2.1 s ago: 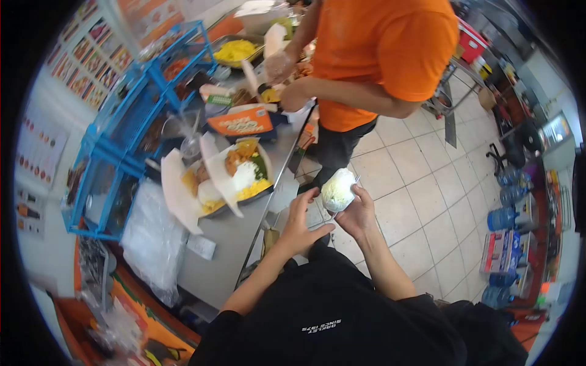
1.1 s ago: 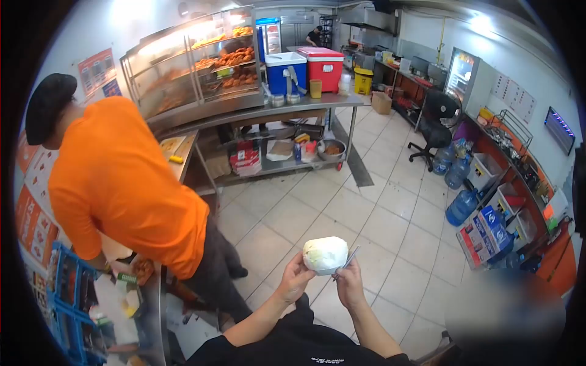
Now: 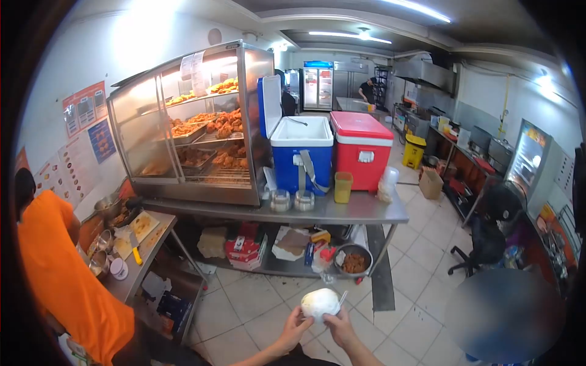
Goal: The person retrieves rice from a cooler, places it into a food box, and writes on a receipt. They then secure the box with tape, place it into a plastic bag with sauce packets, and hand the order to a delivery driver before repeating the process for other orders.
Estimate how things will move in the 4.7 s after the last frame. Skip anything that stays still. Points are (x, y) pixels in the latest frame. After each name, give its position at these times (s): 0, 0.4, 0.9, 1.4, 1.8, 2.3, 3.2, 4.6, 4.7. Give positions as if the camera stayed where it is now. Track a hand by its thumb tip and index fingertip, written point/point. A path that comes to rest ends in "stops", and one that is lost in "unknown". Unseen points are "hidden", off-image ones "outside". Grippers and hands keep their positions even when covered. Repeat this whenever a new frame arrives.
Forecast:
white wrapped rice ball: (320, 304) (331, 210) (307, 123) (301, 146) (304, 141) (331, 147) (330, 206) stops
silver pen: (342, 299) (346, 205) (313, 112) (294, 147) (299, 134) (329, 128) (384, 120) (413, 121) (412, 121)
red cooler lid: (361, 125) (361, 125) (361, 125) (361, 125) (361, 125) (361, 125) (359, 125) (405, 108) (404, 107)
left hand: (313, 317)/(312, 305) (301, 246)/(303, 243) (282, 236)/(280, 233) (276, 232)/(272, 231) (282, 228)/(279, 226) (307, 210)/(308, 210) (343, 126)/(337, 124) (355, 169)/(362, 165) (353, 157)/(358, 159)
right hand: (323, 314)/(327, 298) (341, 211)/(334, 205) (309, 115)/(310, 116) (294, 148)/(293, 151) (302, 137)/(300, 141) (332, 140)/(329, 143) (383, 120)/(385, 119) (402, 119)/(410, 115) (401, 118)/(408, 115)

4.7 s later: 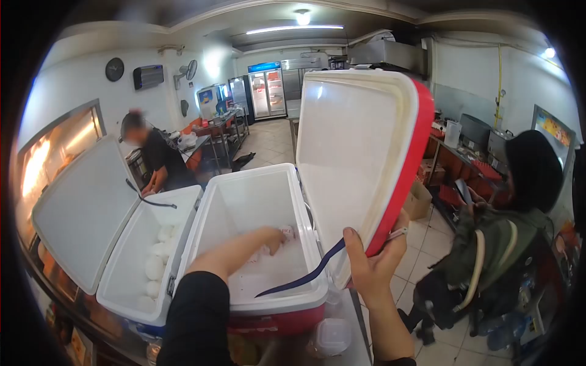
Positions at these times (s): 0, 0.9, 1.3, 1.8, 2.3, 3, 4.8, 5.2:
red cooler lid: (362, 165) outside hidden hidden hidden hidden hidden hidden

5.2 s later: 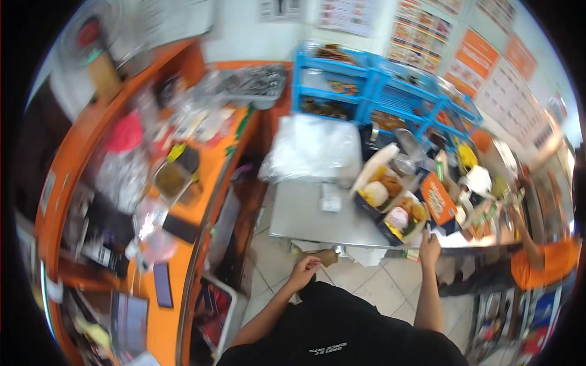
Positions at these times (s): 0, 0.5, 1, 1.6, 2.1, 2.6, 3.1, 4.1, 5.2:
silver pen: hidden hidden (345, 213) (352, 219) (344, 223) (344, 225) (335, 216) (314, 197) (336, 184)
orange Mang Katsu food box: (403, 218) (403, 218) (403, 218) (403, 218) (403, 218) (403, 218) (403, 218) (384, 228) (392, 218)
white paper receipt: (331, 197) (331, 197) (329, 204) (327, 198) (327, 195) (331, 191) (336, 187) (384, 169) (384, 169)
left hand: (318, 264)/(319, 259) (320, 193)/(319, 194) (321, 196)/(327, 193) (328, 221)/(331, 194) (326, 221)/(331, 194) unknown
right hand: (424, 229)/(427, 237) (420, 228)/(416, 234) (337, 210)/(328, 218) (339, 203)/(336, 208) (333, 208)/(337, 212) (331, 212)/(334, 216) (337, 204)/(342, 212) (381, 247)/(387, 240) (422, 194)/(420, 187)

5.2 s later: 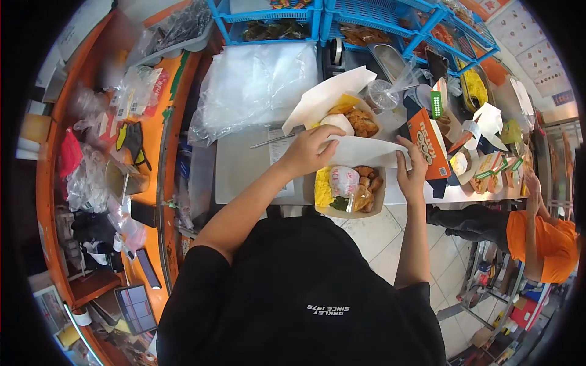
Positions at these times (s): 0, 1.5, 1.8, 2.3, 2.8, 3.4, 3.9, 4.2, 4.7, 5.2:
orange Mang Katsu food box: (346, 122) (346, 122) (346, 122) (346, 122) (346, 122) (331, 130) (349, 188) (332, 160) stops
left hand: (337, 141)/(342, 133) (327, 196)/(309, 183) (335, 191)/(324, 178) (328, 215)/(337, 197) (335, 178)/(320, 171) (302, 139)/(296, 146) (313, 185)/(309, 182) (292, 140)/(287, 142) (312, 93)/(320, 89) (303, 146)/(298, 132)
right hand: (401, 148)/(400, 138) (374, 207)/(381, 181) (374, 207)/(381, 181) (374, 208)/(376, 189) (375, 195)/(379, 185) (375, 133)/(373, 137) (389, 205)/(374, 206) (388, 176)/(387, 175) (390, 117)/(388, 111) (376, 161)/(380, 154)

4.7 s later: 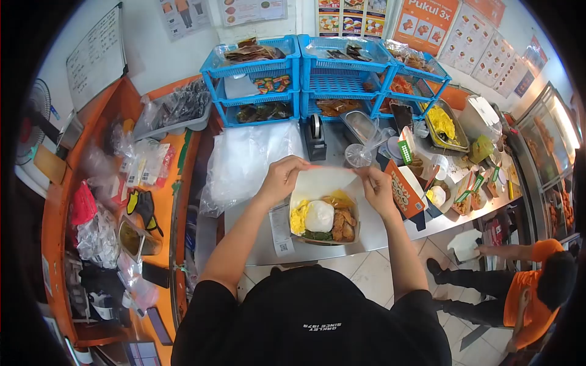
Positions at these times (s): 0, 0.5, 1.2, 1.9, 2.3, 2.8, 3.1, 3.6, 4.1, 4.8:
left hand: (300, 166)/(306, 162) (298, 209)/(293, 198) (298, 211)/(295, 220) (298, 211)/(297, 215) (297, 211)/(298, 214) (302, 234)/(303, 214) (298, 237)/(303, 225) (317, 243)/(315, 237) (319, 241)/(316, 236) (324, 238)/(322, 233)
right hand: (362, 173)/(359, 169) (357, 210)/(361, 205) (353, 214)/(362, 214) (357, 216)/(358, 213) (348, 222)/(359, 214) (352, 224)/(356, 218) (349, 240)/(355, 220) (348, 223)/(349, 215) (317, 138)/(318, 143) (357, 201)/(357, 192)

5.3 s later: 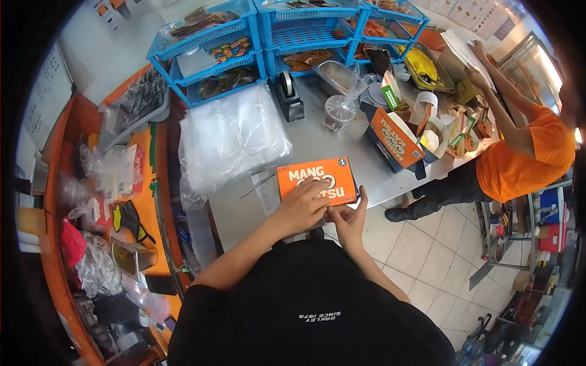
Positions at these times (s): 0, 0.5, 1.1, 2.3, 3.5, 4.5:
orange Mang Katsu food box: (317, 183) (316, 185) (248, 207) (231, 221) (323, 184) (307, 193)
white paper receipt: (267, 193) (267, 193) (267, 193) (267, 193) (267, 193) (243, 229)
left hand: (324, 207)/(327, 201) (327, 208)/(326, 203) (266, 227)/(244, 179) (316, 206)/(321, 194) (274, 173)/(263, 165) (258, 226)/(259, 216)
right hand: (332, 206)/(361, 185) (301, 107)/(306, 97) (296, 114)/(301, 117) (327, 204)/(343, 181) (363, 161)/(355, 155) (329, 148)/(335, 135)

